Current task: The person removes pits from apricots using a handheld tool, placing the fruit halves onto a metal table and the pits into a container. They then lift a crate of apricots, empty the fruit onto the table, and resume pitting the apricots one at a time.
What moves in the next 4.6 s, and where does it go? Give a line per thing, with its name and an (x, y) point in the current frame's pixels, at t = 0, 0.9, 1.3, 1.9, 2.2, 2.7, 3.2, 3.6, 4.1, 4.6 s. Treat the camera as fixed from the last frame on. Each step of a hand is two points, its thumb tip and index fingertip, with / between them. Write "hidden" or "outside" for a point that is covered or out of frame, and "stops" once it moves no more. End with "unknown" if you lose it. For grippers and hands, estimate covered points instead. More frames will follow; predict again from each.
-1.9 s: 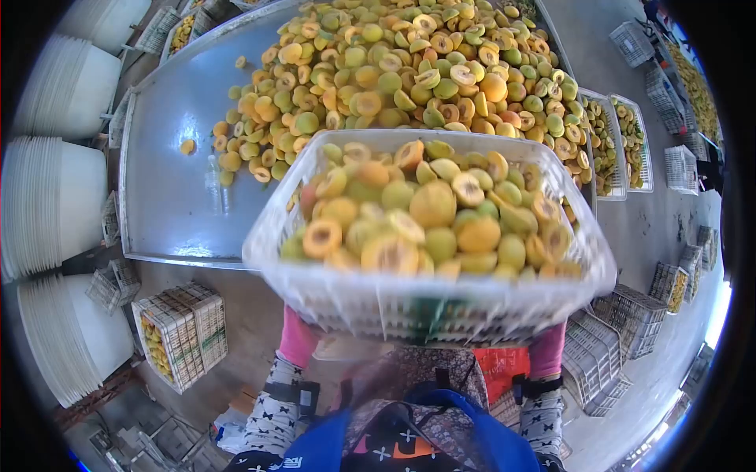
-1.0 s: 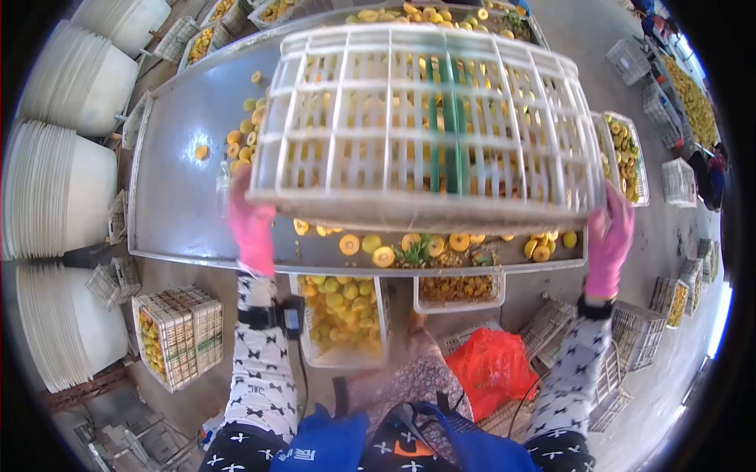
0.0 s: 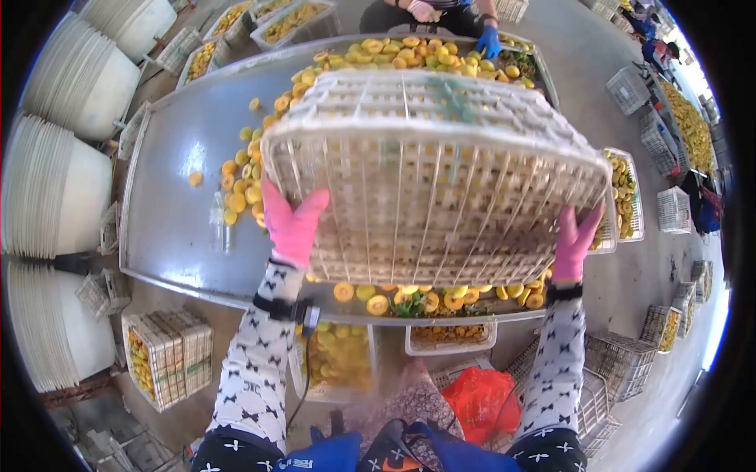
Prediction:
white plastic crate with green stripe: (435, 183) (462, 176) (449, 126) (485, 188) (451, 135) (458, 141) (469, 179) (484, 166) (496, 180) (331, 314)
load of apricot halves: (431, 212) (437, 208) (439, 226) stops
left hand: (323, 201)/(283, 168) (328, 197)/(312, 186) (342, 105)/(328, 118) (342, 197)/(324, 184) (346, 122)/(341, 131) (343, 108)/(329, 130) (305, 130)/(299, 140) (267, 119)/(271, 119) (197, 142)/(213, 128) (157, 274)/(172, 266)
right hand: (570, 210)/(593, 197) (549, 222)/(563, 216) (546, 143)/(564, 152) (553, 194)/(560, 198) (548, 142)/(559, 155) (551, 144)/(562, 152) (585, 187)/(582, 206) (634, 176)/(625, 189) (653, 201)/(643, 219) (591, 272)/(589, 283)

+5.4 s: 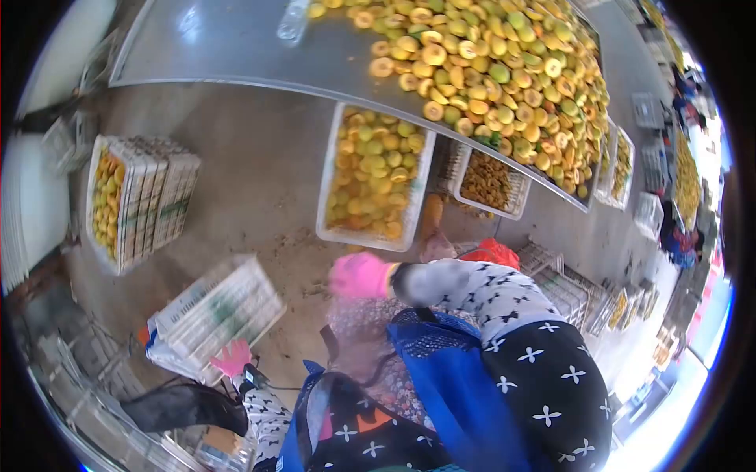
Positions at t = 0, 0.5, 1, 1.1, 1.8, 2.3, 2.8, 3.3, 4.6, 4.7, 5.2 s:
white plastic crate with green stripe: (222, 316) (234, 287) stops
left hand: (229, 368)/(221, 355) (316, 222)/(328, 221) (500, 221)/(480, 220) (485, 230)/(467, 231) (493, 269)/(477, 277) (490, 149)/(482, 140) (480, 115)/(460, 111) (444, 106)/(422, 101) (387, 206)/(373, 204) (417, 186)/(399, 175) (394, 120)/(382, 106)
right hand: (338, 290)/(339, 285) (508, 274)/(508, 278) (556, 266)/(551, 269) (552, 267)/(548, 271) (576, 298)/(566, 300) (505, 247)/(500, 242) (520, 255)/(512, 247) (528, 236)/(523, 228) (544, 210)/(541, 201) (545, 208)/(542, 200) (540, 199)/(537, 193)

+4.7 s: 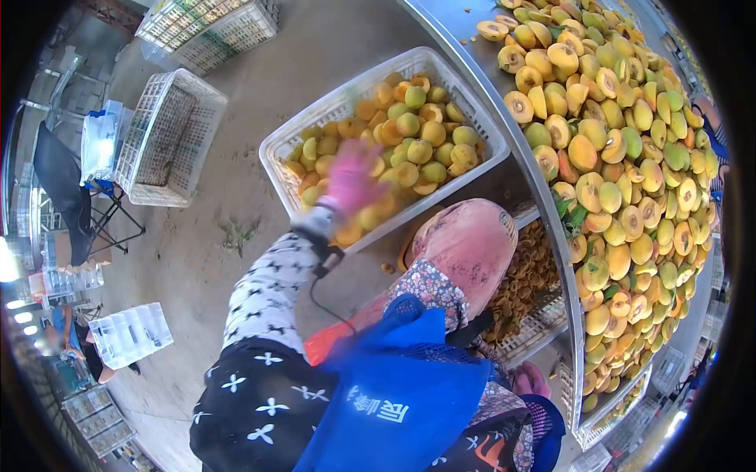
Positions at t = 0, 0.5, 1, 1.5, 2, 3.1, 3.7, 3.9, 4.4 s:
metal pitting tool: hidden hidden hidden hidden (612, 348) (595, 323) (600, 327) (640, 351) (602, 417)
sprig of green leaves: (571, 217) (571, 217) (571, 217) (571, 217) (581, 202) (504, 152) hidden hidden hidden
left hand: (389, 183)/(381, 148) (437, 114)/(438, 88) (357, 222)/(360, 188) (390, 201)/(388, 163) (592, 231)/(578, 201) (491, 142)/(485, 126) (319, 192)/(304, 168) (559, 220)/(549, 179) (635, 306)/(634, 285)
right hand: (520, 373)/(523, 360) (518, 360)/(519, 350) (522, 334)/(525, 321) (543, 367)/(546, 357) (613, 343)/(619, 337) (593, 339)/(593, 330) (594, 337)/(597, 318) (634, 353)/(639, 338) (614, 419)/(608, 400)

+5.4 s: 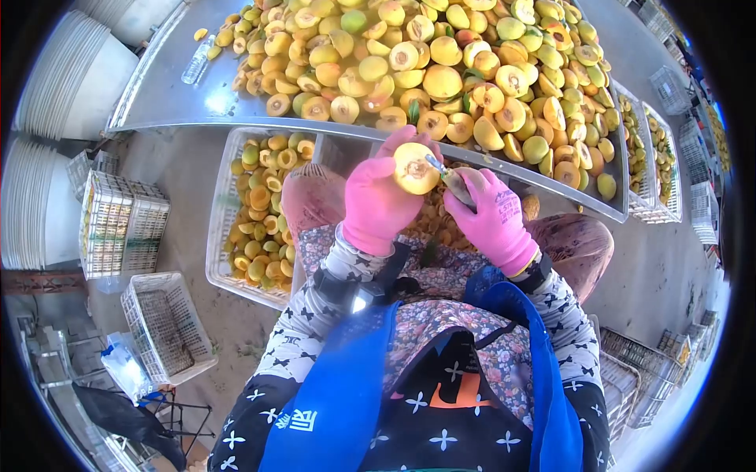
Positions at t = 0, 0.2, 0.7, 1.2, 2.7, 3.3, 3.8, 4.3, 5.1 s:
metal pitting tool: (452, 183) (450, 184) (452, 185) (437, 192) (476, 211) (476, 179) (458, 198) (477, 209) (520, 175)
yellow apricot half: (391, 120) (391, 120) (391, 120) (391, 120) (429, 129) (453, 166) (459, 167) (402, 164) hidden
orange-yellow apricot half: (432, 125) (432, 125) (432, 125) (432, 125) (432, 125) (432, 125) (432, 125) (432, 125) (462, 130)
left hand: (392, 161)/(412, 132) (411, 158)/(425, 138) (436, 151)/(435, 138) (415, 135)/(430, 139) (447, 137)/(433, 112) (472, 159)/(471, 131) (465, 134)/(473, 139) (415, 134)/(424, 143) (468, 137)/(459, 116)
right hand: (452, 196)/(458, 174) (453, 199)/(459, 178) (455, 202)/(464, 188) (426, 215)/(439, 206) (476, 227)/(484, 214) (475, 196)/(485, 173) (448, 217)/(458, 205) (472, 245)/(470, 238) (514, 191)/(521, 183)

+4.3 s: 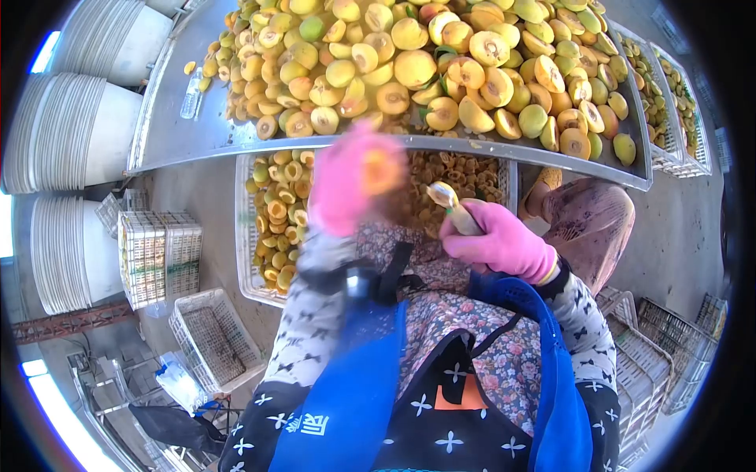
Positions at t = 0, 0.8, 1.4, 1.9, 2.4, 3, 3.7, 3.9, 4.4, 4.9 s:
metal pitting tool: (456, 210) (507, 160) (462, 157) (443, 184) (438, 186) (429, 205) (495, 179) (484, 196) (456, 158) (440, 182)
orange-yellow apricot half: (442, 113) (451, 112) (427, 171) (427, 175) (425, 177) (424, 172) hidden hidden hidden hidden
yellow apricot half: (392, 98) (392, 98) (392, 98) (392, 98) (392, 98) (392, 98) (390, 91) (396, 94) (433, 139) (422, 164)
left hand: (372, 144)/(387, 150) (452, 122)/(439, 101) (399, 135)/(417, 110) (416, 139)/(413, 117) (419, 148)/(411, 127) (401, 128)/(431, 141) (407, 101)/(385, 99) (414, 109)/(388, 97) (420, 124)/(433, 102) (421, 139)/(425, 128)
right hand: (451, 252)/(453, 242) (501, 181)/(511, 169) (443, 176)/(447, 164) (451, 206)/(455, 183) (438, 214)/(448, 197) (422, 235)/(422, 232) (488, 197)/(500, 193) (486, 213)/(493, 198) (451, 177)/(463, 153) (430, 209)/(441, 187)

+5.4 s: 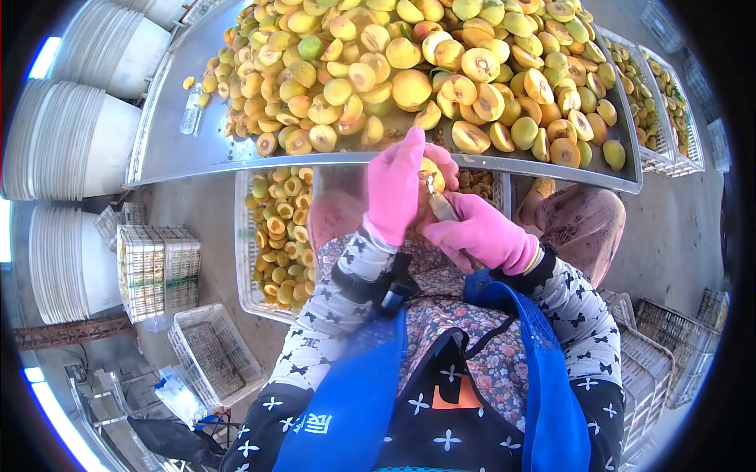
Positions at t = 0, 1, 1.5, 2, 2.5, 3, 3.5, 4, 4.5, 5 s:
metal pitting tool: (439, 204) (477, 189) (435, 183) (430, 180) (419, 203) (418, 211) (421, 217) (421, 210) (417, 216) (407, 221)
yellow apricot half: hidden (316, 139) (339, 141) (404, 175) (404, 177) (402, 185) (408, 187) (405, 183) (404, 188) (397, 195)
left hand: (418, 135)/(446, 162) (317, 138)/(300, 128) (337, 133)/(339, 118) (401, 157)/(408, 146) (389, 144)/(414, 147) (377, 138)/(406, 151) (387, 145)/(417, 165) (380, 146)/(413, 159) (373, 147)/(410, 163) (363, 160)/(403, 169)
right hand: (433, 236)/(433, 239) (476, 206)/(479, 190) (432, 208)/(436, 179) (440, 199)/(446, 180) (419, 225)/(430, 213) (413, 239)/(423, 227) (415, 235)/(424, 226) (416, 237)/(423, 230) (413, 237)/(422, 223) (408, 248)/(417, 230)

